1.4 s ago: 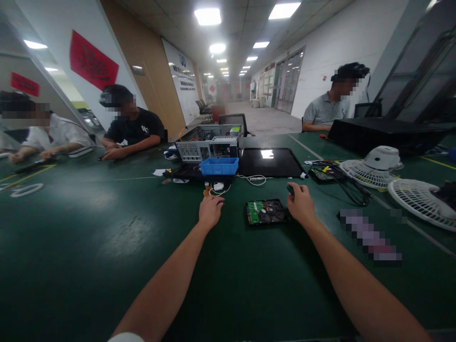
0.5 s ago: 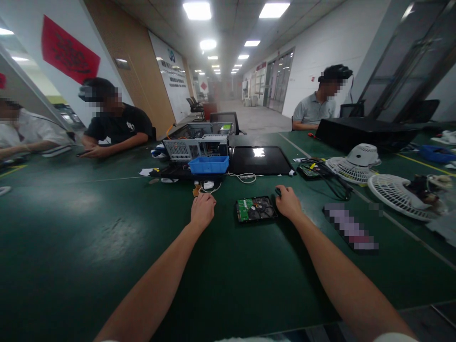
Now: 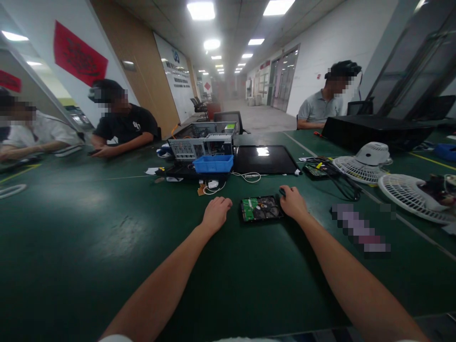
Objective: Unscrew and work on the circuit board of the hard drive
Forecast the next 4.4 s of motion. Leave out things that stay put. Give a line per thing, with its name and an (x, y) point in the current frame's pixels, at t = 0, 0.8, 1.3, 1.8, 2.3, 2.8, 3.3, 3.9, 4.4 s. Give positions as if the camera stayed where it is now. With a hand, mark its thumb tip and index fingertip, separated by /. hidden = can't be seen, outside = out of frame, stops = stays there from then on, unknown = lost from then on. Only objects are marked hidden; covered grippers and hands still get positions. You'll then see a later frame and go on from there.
screwdriver with dark green handle: (282, 192) (277, 197) stops
left hand: (228, 207)/(231, 206) (232, 204)/(234, 205) (235, 203)/(238, 205) (244, 195)/(246, 195) (248, 197)/(247, 197) stops
right hand: (284, 195)/(281, 187) (269, 196)/(270, 195) (267, 198)/(273, 200) stops

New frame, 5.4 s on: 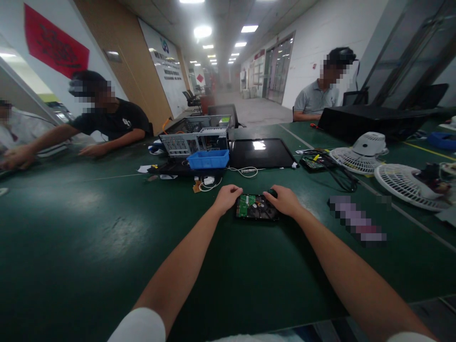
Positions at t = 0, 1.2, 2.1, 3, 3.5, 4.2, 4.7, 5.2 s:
screwdriver with dark green handle: (273, 193) (273, 192) (273, 193) (273, 197) (272, 196) (282, 182) (281, 180) (277, 183)
left hand: (243, 189)/(243, 192) (246, 192)/(245, 193) (240, 191)/(242, 194) (241, 213)/(250, 200) (253, 215)/(256, 202) (268, 229)/(265, 205) (270, 235)/(264, 207) (268, 234)/(264, 207)
right hand: (265, 192)/(271, 194) (265, 192)/(271, 195) (264, 192)/(268, 192) (265, 197)/(272, 203) (264, 197)/(270, 201) (280, 176)/(277, 174) (279, 175)/(281, 172) (276, 178)/(277, 173)

